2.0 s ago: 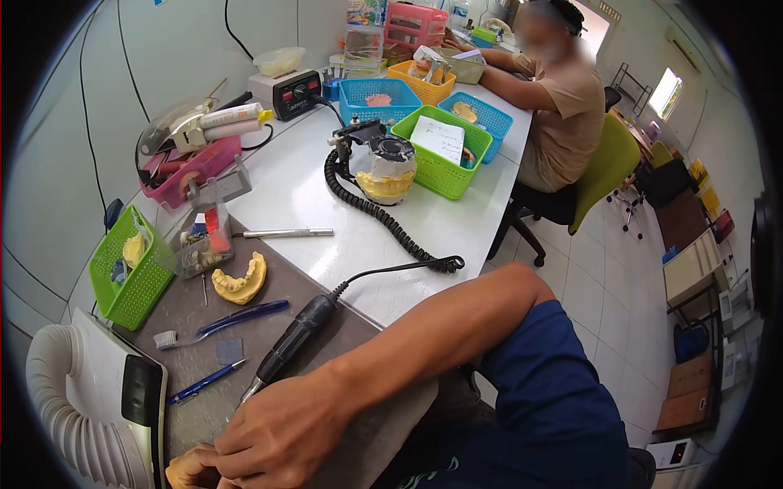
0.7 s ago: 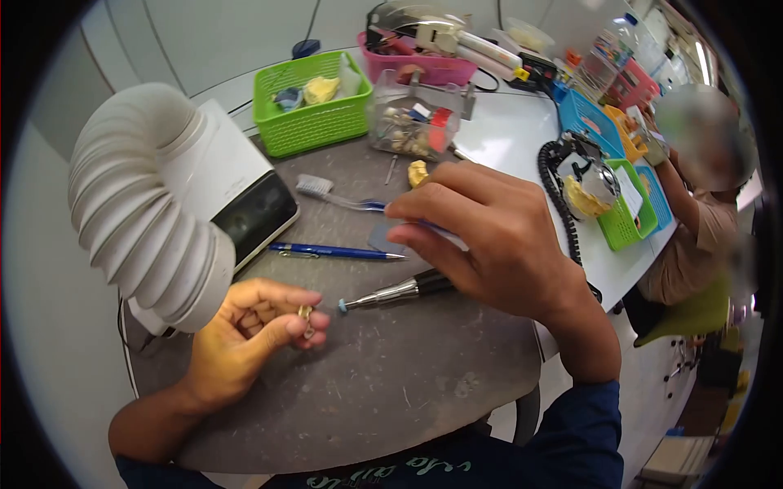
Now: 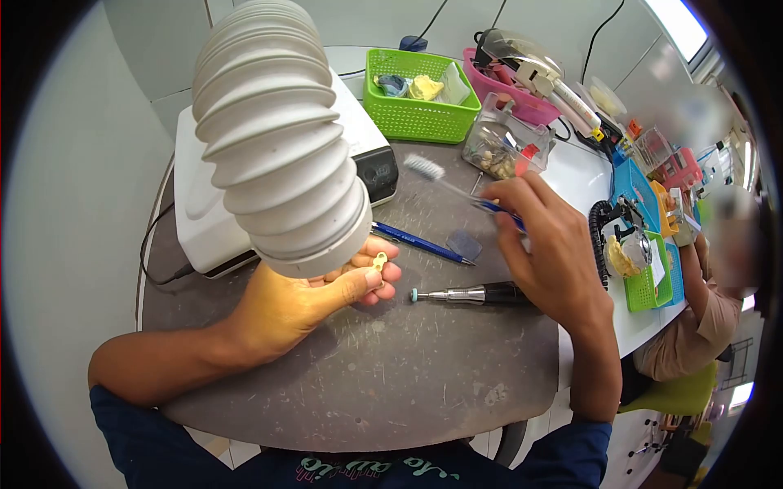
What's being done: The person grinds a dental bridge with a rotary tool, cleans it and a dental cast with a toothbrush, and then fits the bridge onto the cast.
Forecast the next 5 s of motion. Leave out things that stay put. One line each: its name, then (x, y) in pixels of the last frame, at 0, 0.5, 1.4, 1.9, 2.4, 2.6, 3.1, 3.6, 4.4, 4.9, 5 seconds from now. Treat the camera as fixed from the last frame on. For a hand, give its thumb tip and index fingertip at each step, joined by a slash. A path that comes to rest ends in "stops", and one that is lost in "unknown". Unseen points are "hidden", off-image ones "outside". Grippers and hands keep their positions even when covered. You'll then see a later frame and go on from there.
blue and clear toothbrush: (482, 203) (486, 254) (475, 258) (473, 264) (517, 218) (515, 218) (482, 258) (473, 281) (469, 272) (509, 230) (507, 235)
small ivory dental bridge: (378, 263) (381, 258) (378, 256) (373, 278) (370, 275) (369, 273) (367, 270) hidden hidden hidden (366, 285)
left hand: (377, 276)/(387, 249) (374, 269)/(386, 243) (372, 268)/(378, 247) (363, 266)/(369, 246) (357, 305)/(379, 285) (331, 299)/(354, 277) (361, 277)/(371, 254) (357, 273)/(358, 256) (358, 277)/(361, 263) (330, 295)/(353, 281) (360, 295)/(370, 261)
right hand: (502, 218)/(499, 204) (498, 276)/(481, 253) (490, 268)/(478, 237) (481, 278)/(465, 246) (526, 230)/(519, 197) (528, 230)/(522, 199) (490, 267)/(475, 232) (477, 284)/(456, 240) (476, 278)/(459, 242) (518, 242)/(513, 202) (514, 249)/(504, 209)

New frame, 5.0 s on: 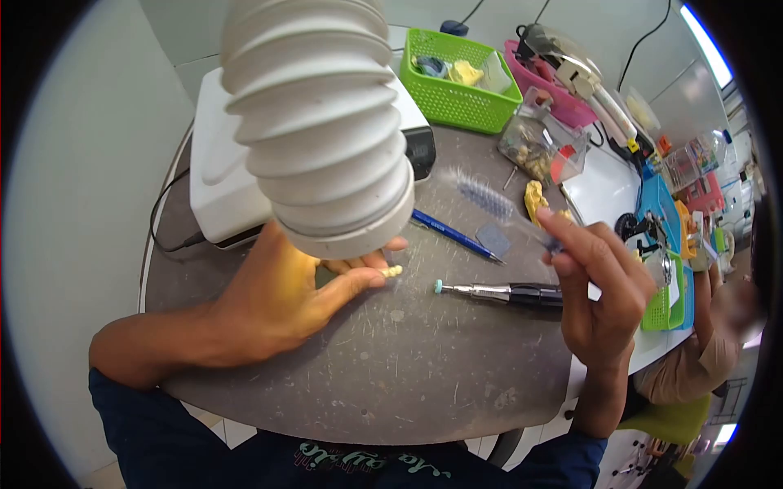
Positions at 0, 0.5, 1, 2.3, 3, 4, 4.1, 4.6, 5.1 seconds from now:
blue and clear toothbrush: (538, 235) (496, 263) (511, 257) (491, 270) (501, 260) (502, 273) (487, 285) (503, 275) (501, 271)
left hand: (383, 281)/(397, 245) (382, 261)/(389, 246) (382, 260)/(392, 252) (380, 258)/(387, 245) (380, 256)/(387, 247) (379, 268)/(380, 247) (381, 265)/(379, 246) stops
right hand: (549, 251)/(547, 208) (511, 280)/(493, 228) (520, 268)/(501, 227) (505, 278)/(485, 238) (512, 271)/(500, 229) (514, 291)/(497, 242) (505, 290)/(484, 246) (512, 288)/(502, 237) (507, 282)/(492, 237)

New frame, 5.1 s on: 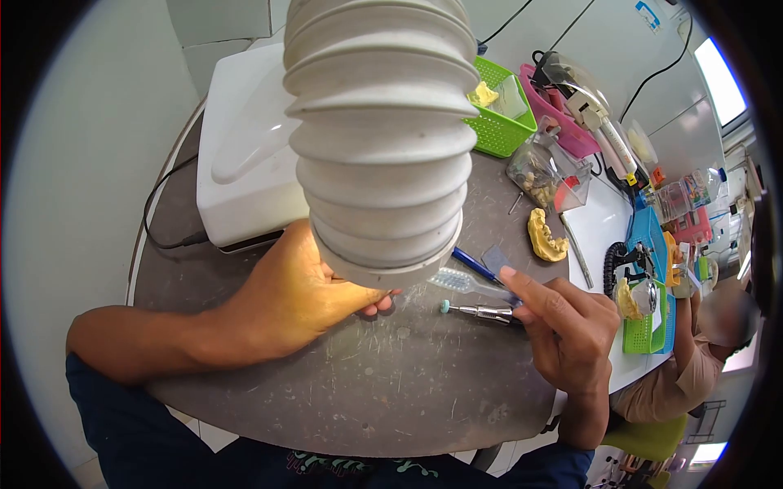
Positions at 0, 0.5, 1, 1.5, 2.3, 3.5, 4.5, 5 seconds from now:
blue and clear toothbrush: (510, 297) (516, 250) (498, 251) stops
small ivory dental bridge: hidden (413, 285) (418, 297) (419, 296) (412, 303) hidden (422, 299) (432, 297)
left hand: (397, 281)/(393, 266) (407, 295)/(403, 260) (411, 308)/(412, 279) (409, 308)/(418, 276) (409, 313)/(417, 280) (412, 304)/(414, 264) (413, 302)/(419, 257) (394, 276)/(404, 274)
right hand: (512, 307)/(507, 266) (526, 260)/(528, 241) (438, 304)/(443, 278) (438, 296)/(430, 284) (430, 300)/(429, 290) unknown

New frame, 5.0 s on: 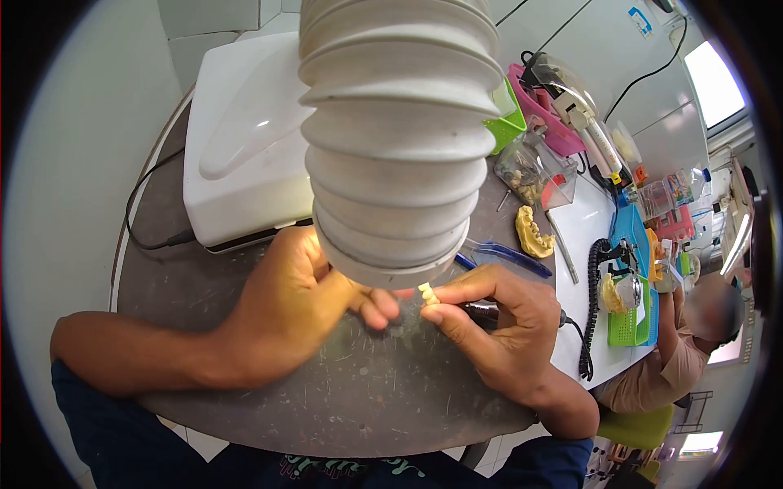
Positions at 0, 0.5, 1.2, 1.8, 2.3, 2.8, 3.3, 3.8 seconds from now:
blue and clear toothbrush: (492, 247) (492, 247) (492, 247) (486, 243) (498, 288) (498, 294) (487, 299) (483, 292)
left hand: (390, 274)/(399, 272) (415, 295)/(412, 274) (422, 303)/(422, 267) (409, 298)/(405, 264) (396, 313)/(389, 272) (405, 312)/(384, 258) (404, 298)/(391, 253) (407, 308)/(380, 248)
right hand: (429, 309)/(436, 298) (424, 314)/(430, 293) (421, 308)/(424, 307) (492, 249)/(497, 237) (502, 299)/(488, 266) (497, 306)/(488, 260) (495, 306)/(487, 259) (505, 294)/(501, 247)

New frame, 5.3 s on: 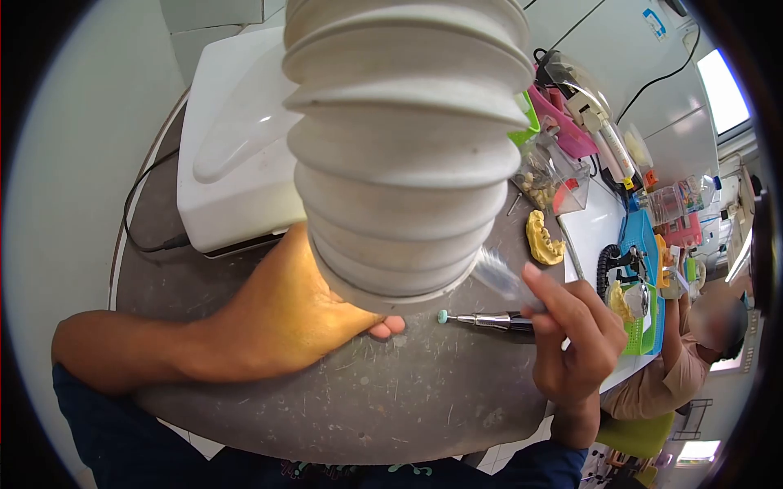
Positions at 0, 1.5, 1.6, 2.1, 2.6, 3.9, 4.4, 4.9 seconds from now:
blue and clear toothbrush: (533, 302) (506, 300) (511, 310) (509, 318) (514, 310) (535, 286) (488, 332) (469, 332)
left hand: (408, 309)/(395, 264) (399, 306)/(398, 278) (401, 303)/(400, 277) (400, 302)/(400, 281) (396, 315)/(391, 283) (403, 295)/(398, 271) (406, 297)/(406, 270) (403, 291)/(404, 269)
right hand: (510, 314)/(510, 270) (502, 313)/(499, 275) (501, 318)/(501, 276) (503, 317)/(505, 273) (509, 313)/(507, 273) (523, 308)/(525, 262) (491, 346)/(461, 319) (476, 341)/(464, 298)

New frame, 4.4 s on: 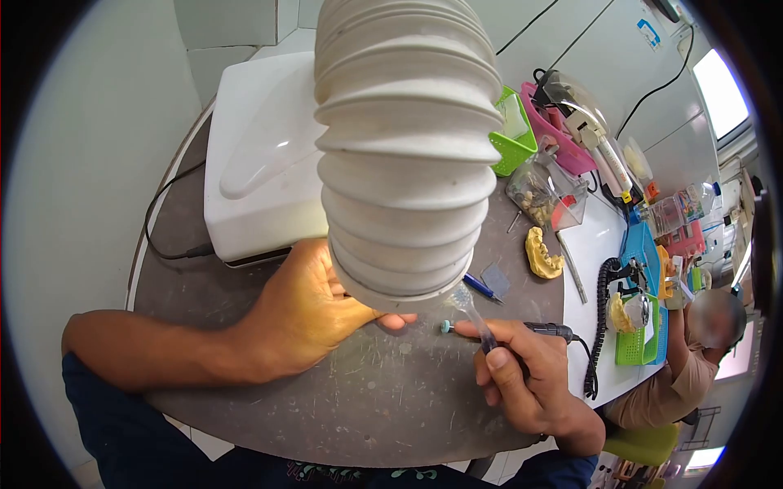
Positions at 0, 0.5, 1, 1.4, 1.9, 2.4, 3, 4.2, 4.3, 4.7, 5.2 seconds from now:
blue and clear toothbrush: (487, 339) (470, 339) (495, 341) (499, 327) (543, 270) (541, 283) (502, 315) (500, 306) (527, 266) (538, 261) (544, 272)
left hand: (412, 305)/(412, 281) (409, 300)/(410, 281) (413, 295)/(419, 290) (415, 298)/(418, 291) (400, 322)/(404, 306) (406, 306)/(414, 287) (383, 300)/(386, 302) (392, 293)/(393, 289) (400, 295)/(402, 292) (406, 294)/(410, 291) (405, 292)/(417, 283)
right hand: (489, 351)/(462, 326) (477, 348)/(465, 308) (490, 350)/(482, 305) (489, 343)/(477, 299) (542, 294)/(541, 262) (544, 299)/(538, 269) (504, 325)/(491, 291) (509, 318)/(505, 279) (528, 288)/(528, 261) (506, 270)/(516, 245) (434, 327)/(427, 318)

